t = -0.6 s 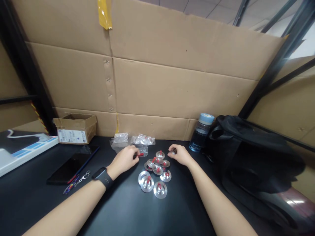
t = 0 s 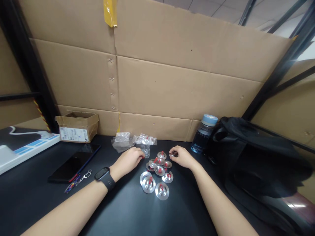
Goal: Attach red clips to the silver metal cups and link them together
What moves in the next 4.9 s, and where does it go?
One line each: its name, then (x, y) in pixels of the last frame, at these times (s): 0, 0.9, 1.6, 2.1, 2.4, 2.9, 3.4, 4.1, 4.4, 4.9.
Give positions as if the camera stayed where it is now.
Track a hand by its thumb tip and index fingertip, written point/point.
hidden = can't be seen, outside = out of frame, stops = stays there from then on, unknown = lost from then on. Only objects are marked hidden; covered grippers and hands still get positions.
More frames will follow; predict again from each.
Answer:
left hand: (142, 157)/(145, 159) (140, 155)/(142, 157) (139, 157)/(142, 159) (139, 157)/(142, 158) (139, 157)/(140, 159) (142, 156)/(142, 151) (137, 160)/(140, 157) (137, 160)/(140, 162) (143, 159)/(144, 162) (144, 159)/(146, 161)

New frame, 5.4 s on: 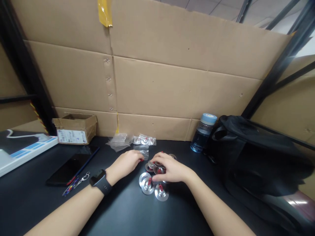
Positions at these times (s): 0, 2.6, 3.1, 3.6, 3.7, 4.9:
small clear zip bag: (142, 152) (142, 155) (142, 155) (142, 155) (142, 155) (121, 136)
right hand: (153, 183)/(149, 165) (158, 163)/(156, 155) (161, 158)/(159, 154) (159, 161)/(156, 160) stops

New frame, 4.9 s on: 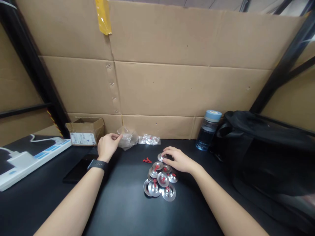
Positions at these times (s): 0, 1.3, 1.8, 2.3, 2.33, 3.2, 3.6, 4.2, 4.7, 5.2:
clear plastic cup wrapper: (147, 140) (162, 154) (163, 153) (160, 156) (160, 156) (164, 157) (161, 154) (160, 152) (165, 140) (159, 143)
silver metal cup with red loop: hidden (162, 150) (162, 146) (161, 148) (161, 148) (163, 152) (161, 159) hidden hidden (161, 157)
left hand: (121, 135)/(116, 137) (159, 147)/(160, 146) (155, 149)/(152, 140) (157, 156)/(160, 150) (157, 156)/(160, 150) (159, 157)/(164, 143) (156, 151)/(159, 139) (155, 147)/(156, 147) (163, 160)/(165, 151) (157, 152)/(161, 152)
right hand: (164, 160)/(161, 158) (164, 155)/(163, 146) (165, 151)/(165, 145) (165, 149)/(164, 148) (165, 149)/(164, 148) (166, 148)/(167, 148) (167, 146)/(168, 147) (165, 149)/(166, 147) (167, 147)/(167, 145) (165, 149)/(167, 150)

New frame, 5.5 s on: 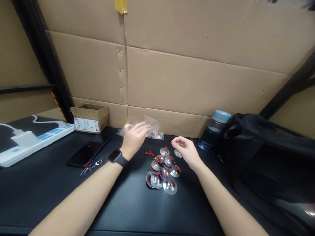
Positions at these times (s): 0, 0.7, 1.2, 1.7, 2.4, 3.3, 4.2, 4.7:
clear plastic cup wrapper: (150, 125) (138, 131) hidden hidden hidden hidden hidden hidden
clear plastic cup wrapper: (146, 133) (146, 133) (145, 132) (145, 133) (145, 134) (169, 152) (168, 152) (170, 148)
left hand: (146, 132)/(151, 131) (158, 141)/(163, 135) (154, 136)/(154, 134) (154, 138)/(153, 134) (152, 138)/(153, 136) (168, 157)/(175, 145) (170, 157)/(171, 146) (168, 151)/(170, 146)
right hand: (172, 143)/(172, 144) (173, 145)/(172, 145) (174, 143)/(174, 144) (173, 145)/(172, 145) (171, 148)/(171, 148) (168, 150)/(168, 146) (173, 151)/(172, 147) (176, 149)/(176, 143)

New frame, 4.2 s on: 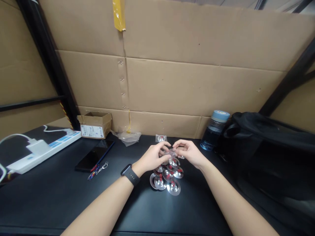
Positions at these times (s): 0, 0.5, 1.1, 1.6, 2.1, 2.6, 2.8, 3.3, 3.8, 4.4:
clear plastic cup wrapper: (170, 153) (171, 148) (172, 151) (171, 161) (170, 159) (167, 148) (167, 148) (166, 142) (167, 139) (134, 133)
silver metal cup with red loop: (169, 153) (170, 150) (171, 151) (170, 152) (170, 159) (167, 156) (166, 155) (165, 154) (167, 157) (167, 163)
left hand: (172, 157)/(173, 147) (170, 151)/(172, 147) (171, 151)/(169, 148) (171, 150)/(168, 149) (168, 152)/(169, 151) (164, 146)/(165, 145) (165, 145)/(163, 139) (161, 145)/(163, 141) (163, 149)/(167, 146) (132, 134)/(135, 134)
right hand: (175, 152)/(174, 147) (177, 150)/(177, 144) (174, 159)/(171, 147) (173, 155)/(170, 147) (172, 150)/(174, 148) (172, 149)/(174, 139) (171, 151)/(171, 140) (171, 150)/(170, 144) (170, 153)/(171, 134) (170, 154)/(169, 140)

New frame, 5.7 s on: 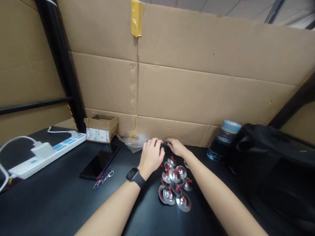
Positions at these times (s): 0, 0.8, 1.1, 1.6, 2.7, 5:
clear wrapper with silver cups: (166, 143) (180, 158) (179, 165) (182, 163) (179, 155) hidden
left hand: (163, 148)/(164, 143) (178, 156)/(177, 151) (177, 167)/(181, 159) (181, 162)/(185, 160) (174, 155)/(178, 149) unknown
right hand: (168, 143)/(165, 142) (181, 164)/(184, 153) (183, 159)/(182, 161) (185, 155)/(183, 162) (184, 157)/(183, 155) unknown

